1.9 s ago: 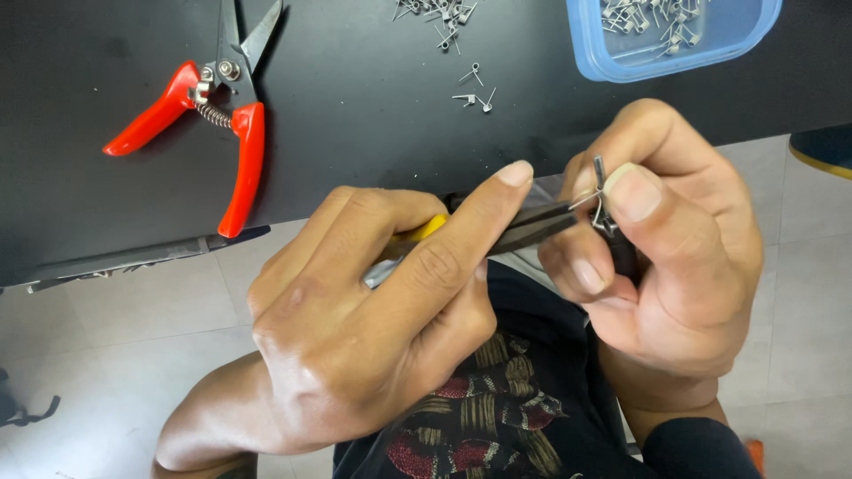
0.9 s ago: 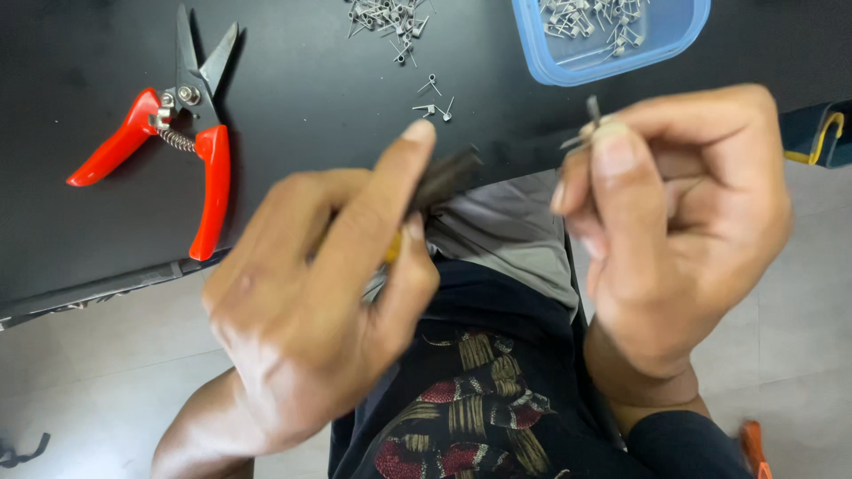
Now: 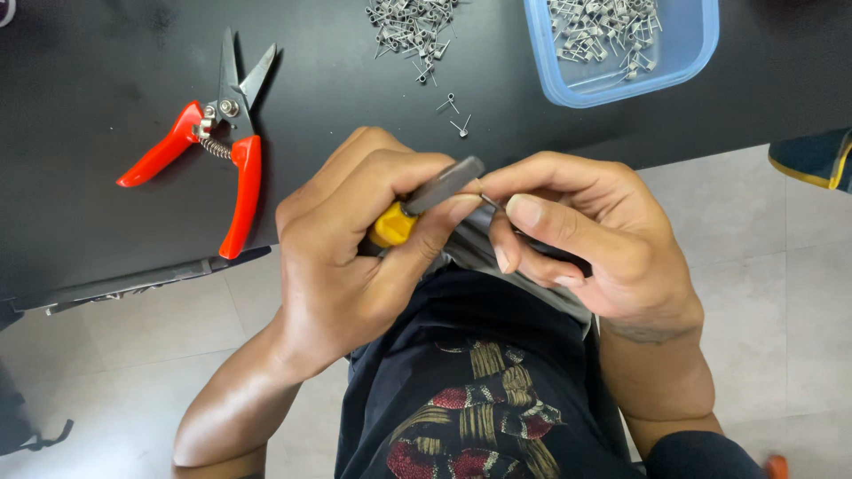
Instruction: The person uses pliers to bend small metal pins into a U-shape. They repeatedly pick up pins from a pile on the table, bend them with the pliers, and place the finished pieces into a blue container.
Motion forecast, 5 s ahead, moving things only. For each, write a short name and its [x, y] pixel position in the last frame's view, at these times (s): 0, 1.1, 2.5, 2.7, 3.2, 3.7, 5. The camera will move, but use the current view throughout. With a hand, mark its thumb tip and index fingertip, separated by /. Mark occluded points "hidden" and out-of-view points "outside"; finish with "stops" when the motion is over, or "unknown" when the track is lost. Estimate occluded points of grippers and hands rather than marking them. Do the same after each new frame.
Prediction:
yellow-handled pliers: [415, 206] [431, 279] [464, 268] [457, 263] [459, 250] [478, 275] [438, 111]
black-handled metal rod tool: [535, 241] hidden [578, 268] [572, 262] [563, 247] [587, 255] [590, 147]
small metal coil pin: [482, 196] hidden [560, 235] [552, 226] [557, 210] [576, 222] hidden
left hand: [467, 197]/[459, 181] [421, 249]/[468, 264] [459, 260]/[487, 212] [457, 256]/[482, 209] [439, 235]/[487, 196] [462, 255]/[503, 222] [447, 108]/[429, 103]
right hand: [520, 204]/[474, 194] [510, 263]/[473, 267] [580, 236]/[576, 228] [575, 225]/[570, 223] [587, 223]/[583, 209] [596, 212]/[571, 227] [601, 150]/[594, 100]

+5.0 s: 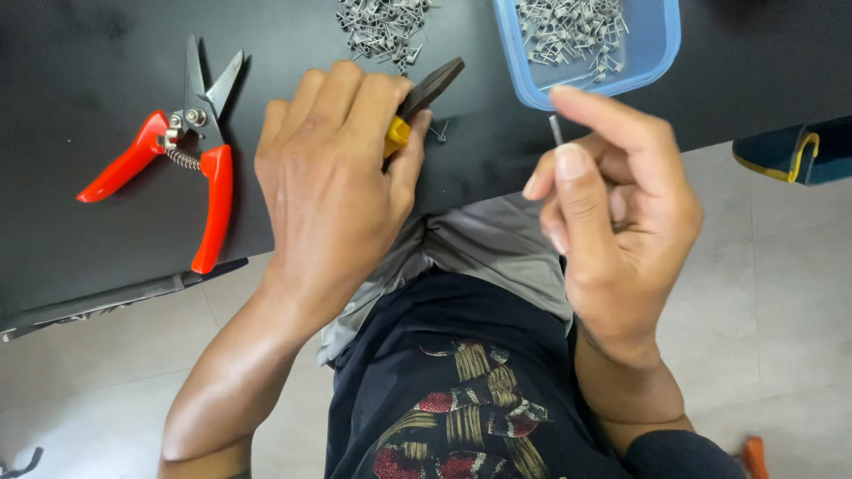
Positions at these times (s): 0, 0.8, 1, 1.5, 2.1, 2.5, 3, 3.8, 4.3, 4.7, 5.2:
yellow-handled pliers: [410, 113] [453, 207] [455, 219] [477, 251] [462, 255] [453, 251] [479, 268] [456, 258] [421, 138] [467, 211] [468, 223]
black-handled metal rod tool: [560, 146] [578, 204] [578, 224] [572, 210] [568, 244] [566, 240] [577, 256] [580, 246] [603, 136] [548, 245] [601, 221]
small metal coil pin: hidden [534, 151] [530, 176] [559, 188] [554, 201] [561, 202] [567, 222] [571, 223] hidden hidden hidden
small metal coil pin: [441, 133] [441, 133] [441, 133] [441, 133] [441, 133] [441, 133] [441, 133] [441, 133] [441, 133] [485, 151] [548, 177]
left hand: [419, 111]/[400, 106] [464, 199]/[467, 139] [448, 217]/[479, 159] [465, 238]/[491, 188] [471, 246]/[484, 190] [442, 234]/[485, 195] [467, 248]/[508, 210] [412, 227]/[482, 196] [444, 143]/[421, 118] [441, 178]/[477, 179] [463, 222]/[490, 165]
right hand: [570, 149]/[562, 101] [546, 160]/[539, 143] [533, 183]/[546, 163] [568, 199]/[569, 179] [576, 204]/[561, 199] [591, 218]/[584, 203] [589, 216]/[577, 223] [601, 206]/[602, 212] [617, 138]/[620, 70] [529, 201]/[487, 180] [551, 176]/[581, 168]

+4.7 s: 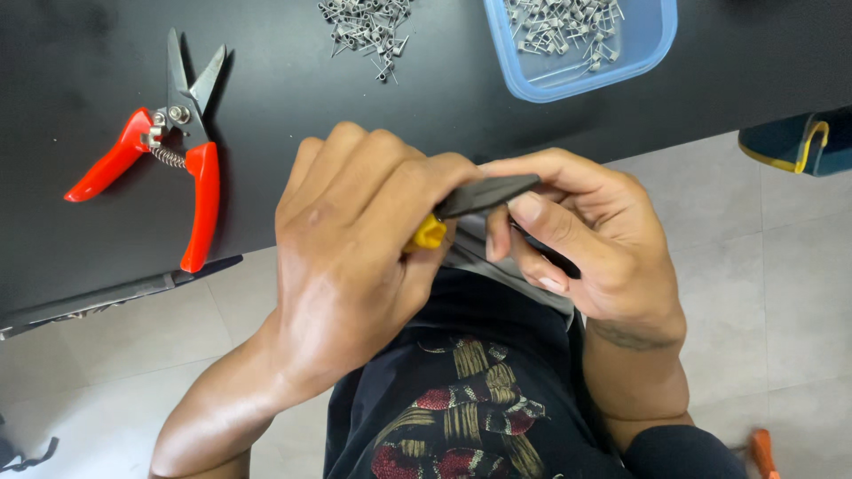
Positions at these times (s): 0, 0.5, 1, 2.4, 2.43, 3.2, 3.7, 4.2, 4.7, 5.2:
yellow-handled pliers: [453, 213] [455, 225] [469, 247] [466, 255] [465, 256] [457, 248] [405, 203] [368, 110] [336, 176] [291, 177]
black-handled metal rod tool: [539, 246] [592, 223] [573, 223] [575, 255] [578, 255] [576, 197] [603, 157] [569, 128] [458, 189] [416, 229]
small metal coil pin: [477, 149] [537, 175] [545, 185] [567, 216] [568, 218] [562, 202] [594, 121] hidden hidden hidden
left hand: [426, 180]/[462, 180] [450, 224]/[476, 165] [461, 236]/[486, 183] [445, 221]/[502, 191] [448, 225]/[505, 194] [407, 220]/[479, 179] [406, 185]/[421, 134] [359, 137]/[380, 69] [329, 196]/[344, 112] [297, 157]/[296, 153]
right hand: [519, 201]/[476, 179] [541, 176]/[571, 168] [559, 203]/[560, 171] [587, 217]/[580, 215] [590, 216]/[580, 217] [591, 196]/[604, 192] [627, 123]/[609, 129] [580, 137]/[565, 86] [468, 196]/[440, 160] [408, 222]/[389, 134]

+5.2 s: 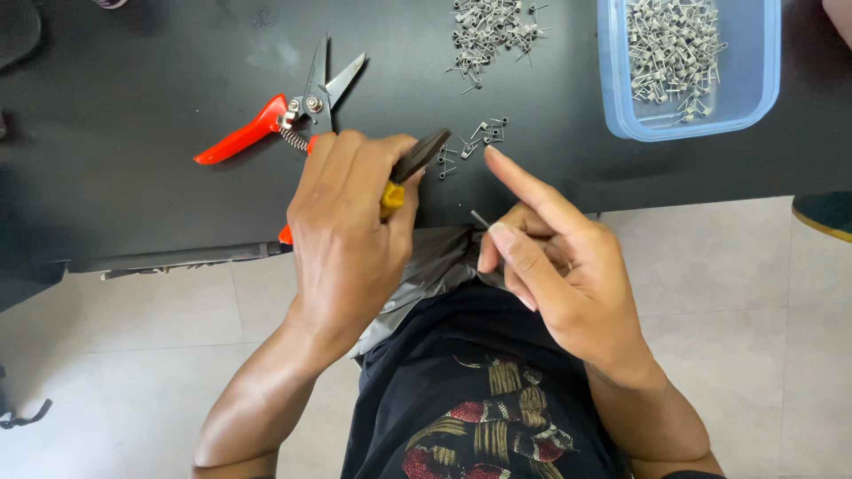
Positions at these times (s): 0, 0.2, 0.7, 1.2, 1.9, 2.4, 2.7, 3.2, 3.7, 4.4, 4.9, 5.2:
yellow-handled pliers: [403, 178] [434, 225] [485, 271] [499, 238] [519, 266] [504, 273] [495, 273] [525, 260] [521, 273] [452, 244] [402, 192] [411, 179]
black-handled metal rod tool: [503, 239] [519, 245] [550, 222] [627, 247] [625, 250] [623, 280] [622, 250] [621, 262] [639, 273] [671, 241] [517, 219] [508, 225]
small metal coil pin: hidden hidden [535, 195] [578, 199] [603, 218] [607, 246] [621, 215] [621, 231] [630, 241] [676, 204] hidden hidden
small metal coil pin: hidden [418, 164] [418, 164] [418, 164] [418, 164] [418, 164] [418, 164] [418, 164] [418, 164] [418, 164] [442, 177] [458, 185]
left hand: [412, 161]/[413, 158] [449, 185]/[460, 183] [484, 247]/[514, 199] [489, 235]/[526, 184] [503, 246]/[534, 211] [500, 257]/[544, 218] [497, 255]/[533, 216] [494, 232]/[568, 206] [501, 237]/[562, 218] [452, 227]/[475, 179] [422, 171]/[418, 176] [398, 179]/[404, 170]
right hand: [500, 232]/[491, 154] [517, 208]/[481, 172] [562, 202]/[537, 181] [581, 202]/[596, 186] [608, 229]/[619, 206] [624, 242]/[619, 248] [648, 235]/[630, 213] [645, 239]/[643, 231] [647, 226]/[622, 245] [708, 198]/[701, 217] [521, 213]/[500, 168] [507, 213]/[483, 188]

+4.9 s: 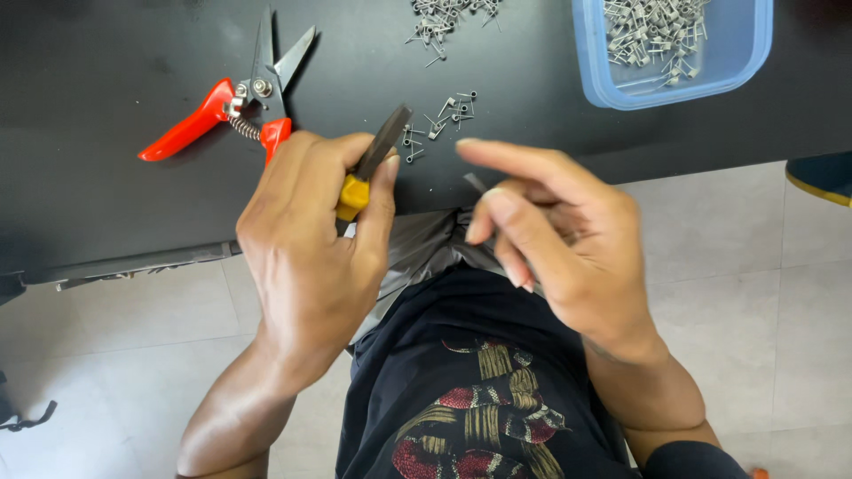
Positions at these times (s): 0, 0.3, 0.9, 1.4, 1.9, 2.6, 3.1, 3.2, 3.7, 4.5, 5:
yellow-handled pliers: [362, 180] [375, 164] [387, 195] [462, 228] [479, 250] [481, 269] [505, 268] [506, 272] [483, 277] [491, 259] [502, 256]
black-handled metal rod tool: [490, 202] [480, 210] [527, 231] [595, 222] [600, 236] [650, 254] [639, 256] [638, 256] [617, 271] [591, 255] [609, 260]
small metal coil pin: [405, 161] [422, 170] [461, 192] [545, 177] [567, 192] [619, 200] [603, 207] [609, 211] [601, 236] [583, 222] [599, 224]
left hand: [383, 156]/[379, 162] [361, 165]/[365, 155] [444, 193]/[449, 199] [463, 225]/[488, 166] [475, 240]/[501, 187] [479, 248]/[522, 199] [490, 245]/[535, 196] [491, 249]/[536, 206] [492, 268]/[533, 217] [467, 231]/[532, 200] [438, 249]/[538, 198]
right hand: [493, 196]/[469, 147] [478, 197]/[452, 171] [474, 210]/[505, 180] [545, 178]/[574, 169] [575, 203]/[566, 191] [620, 209]/[644, 192] [615, 219]/[626, 189] [618, 221]/[619, 195] [622, 233]/[614, 240] [610, 230]/[603, 219] [623, 227]/[607, 222]

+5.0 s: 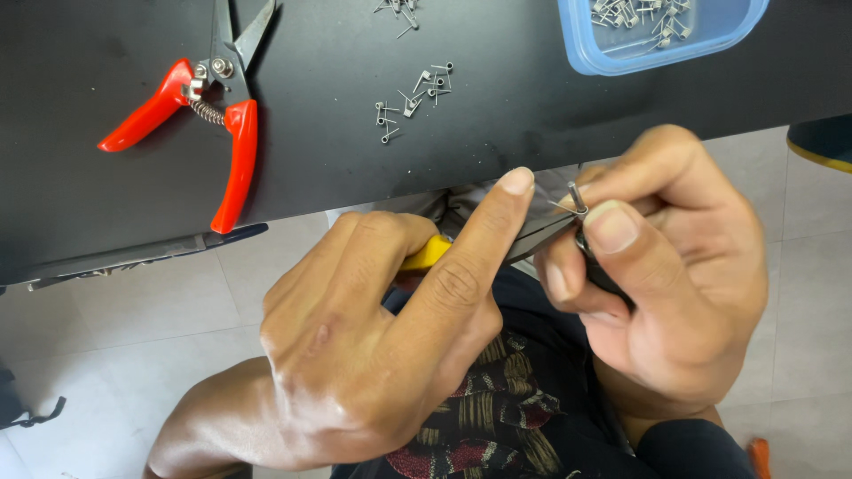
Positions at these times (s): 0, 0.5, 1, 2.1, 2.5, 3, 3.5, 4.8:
yellow-handled pliers: [477, 249] [463, 255] [466, 251] [471, 291] [477, 280] [390, 269] [166, 190] [537, 312]
black-handled metal rod tool: [590, 250] [605, 252] [598, 220] [619, 259] [614, 257] [635, 261] [658, 247] [734, 167]
red-handled snips: [209, 101] [209, 101] [209, 101] [209, 101] [209, 101] [209, 101] [218, 140] [587, 267]
small metal coil pin: [579, 212] [589, 216] [587, 221] [561, 228] [561, 228] [641, 210] [701, 196] hidden
left hand: [410, 243]/[512, 185] [402, 225]/[504, 190] [398, 218]/[502, 185] [497, 302]/[534, 262] [502, 290]/[543, 264] [431, 285]/[452, 229] [237, 178]/[200, 110] [602, 336]/[578, 228]
right hand: [604, 215]/[588, 209] [607, 198]/[583, 225] [613, 208]/[629, 206] [594, 237]/[581, 219] [587, 241]/[579, 221] [658, 233]/[666, 216] [709, 225]/[698, 217] [729, 201]/[680, 210]

